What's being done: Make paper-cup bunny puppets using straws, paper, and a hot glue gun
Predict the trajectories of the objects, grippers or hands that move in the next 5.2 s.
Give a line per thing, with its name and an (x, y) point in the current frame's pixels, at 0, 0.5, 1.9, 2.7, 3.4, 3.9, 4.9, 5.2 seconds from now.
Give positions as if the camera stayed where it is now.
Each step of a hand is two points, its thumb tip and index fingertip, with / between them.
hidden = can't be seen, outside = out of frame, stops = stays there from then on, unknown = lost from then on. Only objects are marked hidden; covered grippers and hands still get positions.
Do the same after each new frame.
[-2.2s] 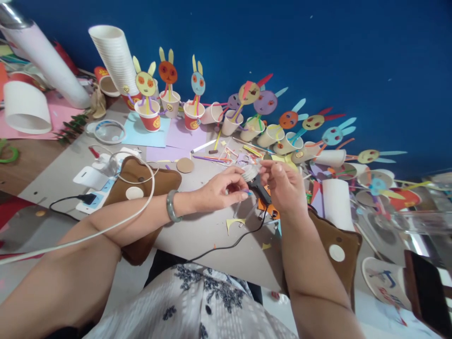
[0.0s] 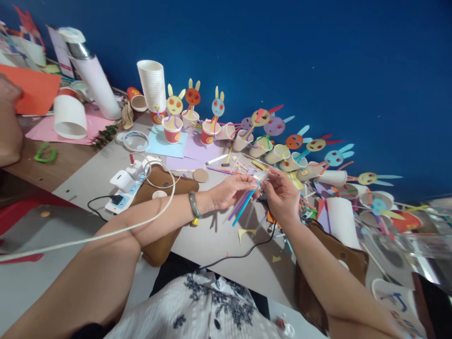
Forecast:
bundle of blue and purple straws: (243, 203) (243, 204) (241, 191) (250, 197) (249, 194) (250, 188) (253, 199) (252, 200)
left hand: (262, 186)/(256, 187) (263, 187)/(255, 188) (257, 174)/(248, 175) (262, 184)/(255, 180) (262, 188)/(257, 174) (263, 186)/(250, 171) (268, 195)/(253, 195) (269, 197)/(252, 197)
right hand: (262, 181)/(268, 166) (267, 179)/(265, 172) (263, 179)/(267, 175) (261, 178)/(260, 184) (261, 179)/(260, 179) (262, 181)/(262, 180) (264, 180)/(267, 186) (263, 180)/(266, 188)

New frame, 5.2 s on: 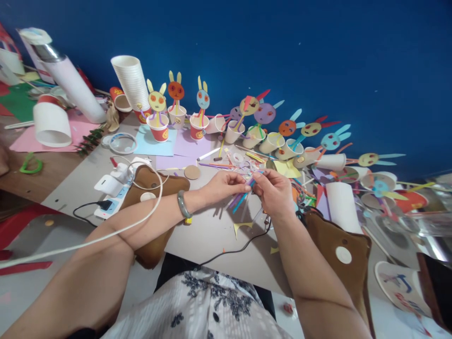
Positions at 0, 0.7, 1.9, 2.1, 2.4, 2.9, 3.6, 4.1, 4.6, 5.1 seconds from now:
bundle of blue and purple straws: (243, 193) (249, 191) (233, 188) (233, 190) (233, 193) (233, 192) (229, 191) (232, 190) (231, 195) (231, 196)
black-handled scissors: (301, 217) (301, 217) (301, 217) (301, 217) (303, 218) (343, 206) (311, 212) (274, 199) (263, 195) (262, 196)
left hand: (258, 189)/(243, 190) (259, 201)/(248, 207) (246, 181)/(239, 178) (248, 178)/(240, 179) (251, 182)/(241, 181) (251, 181)/(244, 180) (250, 180)/(242, 177) (252, 179)/(246, 177) (254, 186)/(251, 185) (254, 188)/(249, 189)
right hand: (252, 172)/(257, 180) (257, 170)/(260, 177) (315, 180)/(316, 177) (310, 209)/(318, 213) (297, 218)/(305, 221) (338, 192)/(349, 205) (321, 220)/(301, 207) (263, 203)/(278, 201) (259, 200)/(278, 199) (261, 199)/(281, 200)

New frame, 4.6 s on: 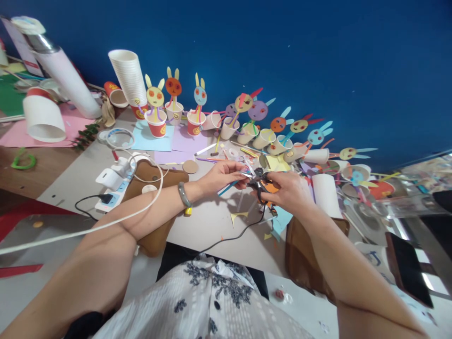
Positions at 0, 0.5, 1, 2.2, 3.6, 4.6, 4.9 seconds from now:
bundle of blue and purple straws: (230, 185) (230, 185) (230, 186) (239, 169) (245, 169) (228, 177) (233, 180)
black-handled scissors: (259, 182) (259, 183) (259, 183) (257, 176) (260, 176) (303, 191) (303, 191)
left hand: (251, 175)/(247, 175) (252, 177)/(246, 179) (251, 177)/(247, 180) (248, 170)/(239, 171) (256, 172)/(242, 174) (238, 176)/(233, 162) (239, 184)/(235, 176)
right hand: (255, 190)/(271, 189) (257, 189)/(274, 189) (258, 189)/(275, 190) (238, 178)/(242, 185) (241, 181)/(242, 186) (241, 180)/(238, 175) (234, 167)/(239, 178)

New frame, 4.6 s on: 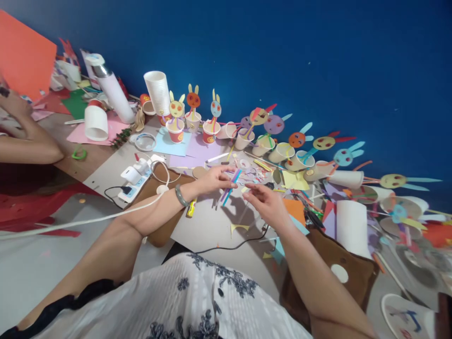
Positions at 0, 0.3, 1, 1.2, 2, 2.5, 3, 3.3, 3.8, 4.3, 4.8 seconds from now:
bundle of blue and purple straws: (231, 187) (235, 191) (245, 188) (245, 186) (244, 188) (255, 180) (206, 155) (194, 156) stops
left hand: (239, 188)/(240, 173) (239, 195)/(239, 187) (240, 202)/(233, 202) (241, 202)/(232, 200) (240, 198)/(232, 200) (236, 199)/(235, 194) (226, 211)/(229, 208) (226, 207)/(229, 204) (225, 199)/(228, 199) stops
right hand: (242, 193)/(243, 187) (237, 179)/(242, 190) (242, 181)/(245, 189) (238, 184)/(242, 190) (238, 186)/(240, 188) (249, 178)/(252, 182) (201, 147)/(209, 152) (227, 160)/(228, 158) (286, 180)/(292, 181) (283, 180)/(291, 180) (295, 177)/(295, 178)

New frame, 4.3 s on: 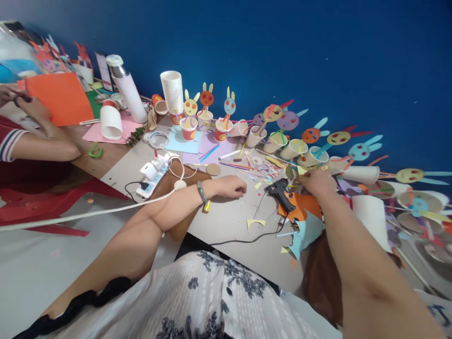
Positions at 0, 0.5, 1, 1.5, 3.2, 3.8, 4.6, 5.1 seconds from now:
small yellow paper square: (305, 169) (311, 169) (315, 166) (257, 197) (243, 162) (241, 163) (238, 179) (236, 174)
light blue paper scrap: (305, 232) (305, 232) (305, 232) (305, 232) (265, 202) (238, 199) stops
left hand: (240, 194)/(243, 194) (240, 194)/(242, 195) (240, 195)/(242, 194) (255, 188)/(244, 188) (230, 153)/(233, 154) (230, 155)/(235, 154) (231, 170)/(238, 167) (235, 200)/(239, 199)
right hand: (296, 177)/(304, 177) (310, 174)/(308, 175) (320, 172)/(320, 172) (254, 208)/(249, 212) (275, 207)/(273, 205) (251, 206)/(255, 188) (232, 220)/(232, 204) (256, 167)/(253, 154)

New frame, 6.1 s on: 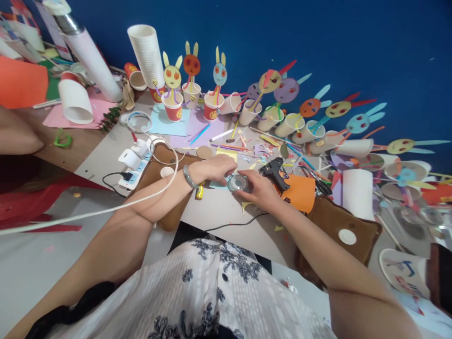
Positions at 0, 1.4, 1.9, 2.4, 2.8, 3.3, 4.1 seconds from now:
light blue paper scrap: (222, 183) (222, 183) (222, 183) (230, 177) stops
left hand: (225, 182)/(227, 176) (222, 184)/(225, 178) (233, 174)/(239, 168) (223, 166)/(231, 167) (228, 163)/(233, 164) (222, 179)/(227, 184) (222, 178)/(225, 181)
right hand: (235, 190)/(235, 174) (242, 191)/(243, 173) (245, 187)/(246, 173) (243, 191)/(244, 177) (244, 191)/(244, 177) (242, 189)/(243, 172) (245, 190)/(241, 170)

